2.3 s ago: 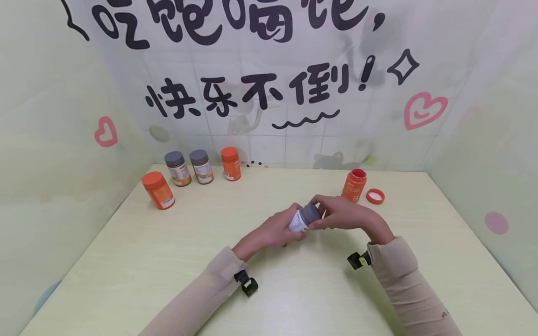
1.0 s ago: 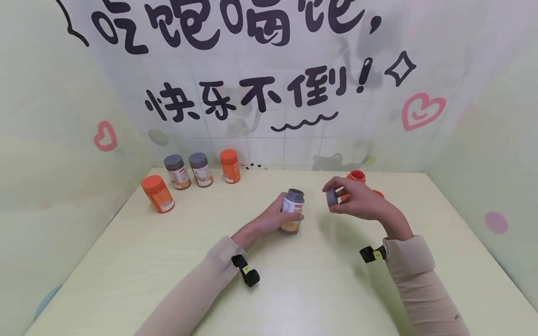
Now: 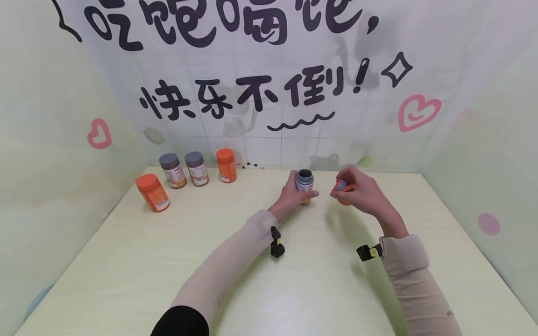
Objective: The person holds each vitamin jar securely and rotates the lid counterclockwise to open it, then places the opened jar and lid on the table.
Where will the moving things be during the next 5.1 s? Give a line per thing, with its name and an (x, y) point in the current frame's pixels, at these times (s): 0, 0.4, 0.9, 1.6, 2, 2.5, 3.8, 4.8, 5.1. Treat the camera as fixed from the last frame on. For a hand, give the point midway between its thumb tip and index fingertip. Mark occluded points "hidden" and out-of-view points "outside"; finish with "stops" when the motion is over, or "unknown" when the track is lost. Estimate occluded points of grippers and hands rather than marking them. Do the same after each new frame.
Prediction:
gray lid with red inner rim: (340, 187) (335, 187) (329, 188) (324, 198) (324, 200) (322, 200) hidden hidden hidden
orange vitamin jar with foil seal: (155, 195) (155, 195) (155, 195) (155, 195) (155, 195) (155, 195) (164, 194) (223, 203) (243, 211)
orange screw lid: (146, 181) (146, 181) (146, 181) (146, 181) (146, 181) (146, 181) (162, 176) (226, 186) (248, 193)
left hand: (304, 183) (301, 187) (261, 192) (178, 167) (157, 167) (149, 169) (162, 182) (223, 193) (244, 201)
right hand: (328, 187) (322, 185) (320, 185) (315, 198) (315, 201) (315, 199) (308, 202) (302, 206) (296, 209)

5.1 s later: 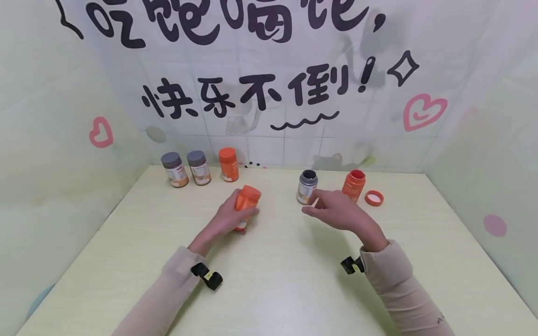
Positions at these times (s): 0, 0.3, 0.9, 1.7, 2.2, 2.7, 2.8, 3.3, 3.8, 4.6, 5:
orange vitamin jar with foil seal: (245, 211) (260, 216) (289, 222) (293, 228) (288, 227) stops
orange screw lid: (250, 193) (267, 200) (298, 212) (303, 218) (299, 215) stops
left hand: (246, 201) (262, 209) (291, 222) (293, 226) (288, 227) (287, 228) (287, 228) (287, 232) stops
right hand: (299, 209) (295, 205) (290, 205) (294, 219) (290, 216) (290, 217) (290, 217) (289, 219) (290, 221) (288, 218) (291, 223)

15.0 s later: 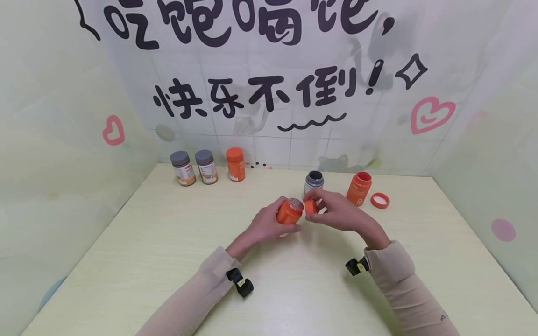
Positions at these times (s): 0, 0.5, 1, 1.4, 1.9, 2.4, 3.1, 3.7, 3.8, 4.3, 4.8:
orange screw lid: (310, 207) (311, 209) (310, 212) (309, 215) (309, 216) (309, 217) (308, 217) (311, 217) (311, 218) (310, 221) (309, 226)
left hand: (290, 217) (291, 221) (290, 225) (290, 225) (289, 226) (271, 220) (266, 198) (271, 204) (271, 203) (269, 199) (262, 194)
right hand: (297, 210) (298, 211) (296, 213) (296, 215) (295, 215) (295, 215) (295, 217) (298, 217) (298, 218) (297, 220) (296, 226)

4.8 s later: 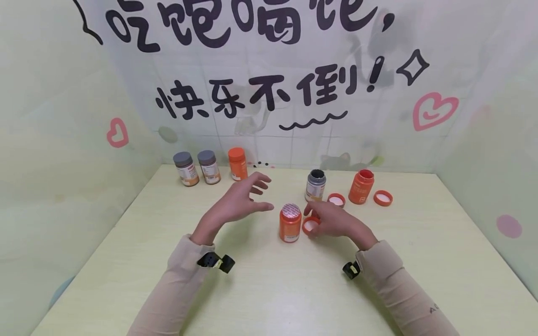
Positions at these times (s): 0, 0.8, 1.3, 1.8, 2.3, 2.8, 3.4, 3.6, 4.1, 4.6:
orange vitamin jar with orange lid: (238, 164) (238, 164) (238, 164) (239, 163) (240, 175) (244, 189) (284, 212) (303, 233) (309, 249) (307, 250)
left hand: (264, 194) (214, 170) (228, 161) (235, 158) (236, 164) (248, 182) (291, 213) (310, 239) (316, 257) (312, 255)
right hand: (298, 224) (307, 215) (318, 214) (317, 216) (316, 215) (312, 215) (302, 200) (300, 220) (313, 243) (311, 246)

